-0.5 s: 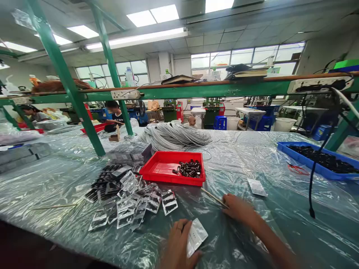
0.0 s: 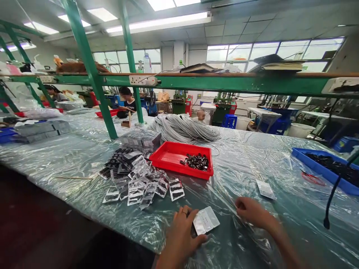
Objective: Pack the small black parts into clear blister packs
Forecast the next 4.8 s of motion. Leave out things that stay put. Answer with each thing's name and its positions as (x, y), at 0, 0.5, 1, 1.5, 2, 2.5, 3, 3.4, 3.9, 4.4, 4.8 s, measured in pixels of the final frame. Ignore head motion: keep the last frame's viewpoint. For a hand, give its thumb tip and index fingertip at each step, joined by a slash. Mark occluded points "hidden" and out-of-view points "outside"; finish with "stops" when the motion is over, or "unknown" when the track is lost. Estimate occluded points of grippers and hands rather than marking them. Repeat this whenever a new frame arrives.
clear blister pack with white card: (205, 221) (196, 226) (199, 224) (201, 218) (202, 221) (201, 222) (207, 219) (208, 219) (210, 219) (196, 201) (185, 162)
thin wooden stick: (217, 192) (215, 191) (215, 193) (228, 211) (218, 191) (218, 193) (233, 191) (228, 193) (240, 213) (232, 204) hidden
left hand: (205, 240)/(199, 213) (202, 231)/(197, 216) (201, 230)/(197, 215) (204, 230)/(197, 216) (204, 234)/(199, 214) (203, 231)/(199, 215) (211, 235)/(202, 211) (212, 227)/(206, 211) (213, 225)/(208, 209) (193, 193)/(195, 193) (185, 152)/(186, 156)
right hand: (237, 209)/(239, 210) (197, 190)/(203, 206) (195, 192)/(201, 208) (205, 205)/(212, 224) (201, 187)/(206, 202) (201, 190)/(207, 205) (214, 187)/(220, 203) (211, 186)/(215, 200) (218, 198)/(225, 216) (205, 193)/(204, 190) (188, 151)/(186, 154)

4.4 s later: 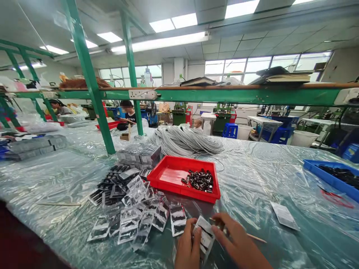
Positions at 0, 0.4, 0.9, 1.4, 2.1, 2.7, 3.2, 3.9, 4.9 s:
clear blister pack with white card: (204, 238) (188, 184) (194, 178) (194, 176) (199, 168) (198, 169) (197, 171) (198, 165) (197, 165)
left hand: (200, 226)/(201, 225) (188, 173)/(190, 176) (198, 168)/(199, 173) (198, 165)/(197, 171) (195, 165)/(196, 168) (197, 167)/(198, 171) (195, 168)/(195, 173) (196, 166)/(195, 172) (193, 171)/(194, 172)
right hand: (215, 226)/(213, 221) (192, 170)/(190, 174) (198, 170)/(197, 175) (195, 169)/(194, 170) (201, 167)/(200, 174) (201, 167)/(201, 167) (204, 167)/(201, 170) (201, 165)/(199, 174) (199, 164)/(197, 171)

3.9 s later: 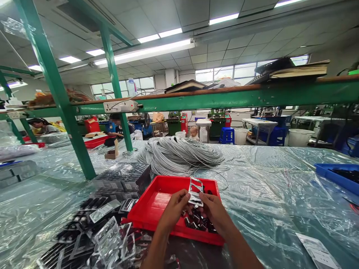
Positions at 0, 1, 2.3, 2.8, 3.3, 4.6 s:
clear blister pack with white card: (196, 192) (194, 191) (186, 199) (136, 217) hidden hidden
clear blister pack with white card: (317, 252) (317, 252) (317, 252) outside outside outside
left hand: (192, 194)/(193, 202) (190, 200)/(192, 201) (186, 200)/(183, 205) (131, 225)/(127, 218) outside outside
right hand: (200, 192)/(198, 203) (197, 191)/(195, 200) (197, 205)/(193, 202) (285, 230)/(294, 219) outside outside

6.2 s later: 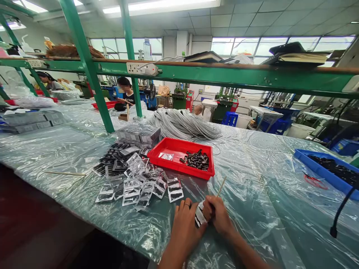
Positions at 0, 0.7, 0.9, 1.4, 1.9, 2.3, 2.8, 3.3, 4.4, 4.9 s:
clear blister pack with white card: (201, 214) (204, 212) (205, 211) (201, 216) (201, 216) (199, 189) (193, 146) (192, 151) (197, 152) (197, 149)
thin wooden stick: (219, 191) (216, 184) (221, 183) (231, 182) (236, 176) (239, 172) stops
small white paper card: (166, 156) (166, 156) (166, 156) (169, 156) (157, 148) hidden hidden hidden hidden hidden
left hand: (204, 223)/(200, 206) (207, 214)/(203, 204) (208, 214)/(203, 203) (173, 157)/(170, 154) (158, 152)/(155, 143) (197, 184)/(197, 185) (192, 141)/(192, 147) (195, 147)/(193, 151) (196, 144)/(194, 150) (199, 146)/(197, 150)

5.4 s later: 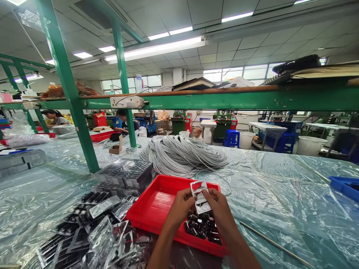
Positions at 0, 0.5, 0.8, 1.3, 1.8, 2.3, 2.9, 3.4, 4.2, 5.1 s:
clear blister pack with white card: (200, 197) (200, 192) (195, 194) (197, 189) (194, 190) (196, 185) (198, 190) (202, 193) (142, 201) hidden
heap of clear blister packs: (115, 244) (115, 244) (115, 244) (115, 244) (115, 244) (115, 244) (115, 244) (115, 244) (115, 244) outside
left hand: (201, 197)/(203, 198) (199, 203)/(198, 206) (193, 198)/(189, 201) (196, 196)/(195, 200) (195, 199)/(198, 199) (198, 197)/(195, 200) (199, 202)/(195, 203) (199, 206)/(197, 207) (134, 219)/(137, 222) outside
right hand: (203, 189)/(201, 195) (197, 196)/(200, 196) (204, 195)/(205, 196) (203, 192)/(201, 196) (200, 193)/(200, 199) (196, 195)/(197, 192) (198, 202)/(192, 200) (200, 202)/(195, 203) (201, 194)/(197, 191) outside

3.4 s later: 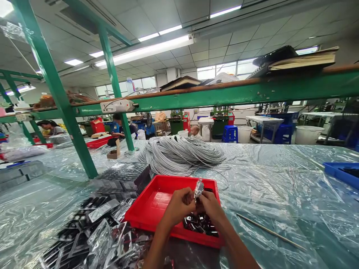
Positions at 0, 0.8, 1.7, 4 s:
clear blister pack with white card: (199, 189) (136, 204) hidden hidden
heap of clear blister packs: (115, 246) (115, 246) outside outside
left hand: (194, 202)/(192, 203) (129, 219)/(132, 222) outside outside
right hand: (196, 198)/(191, 200) (195, 191)/(192, 188) outside outside

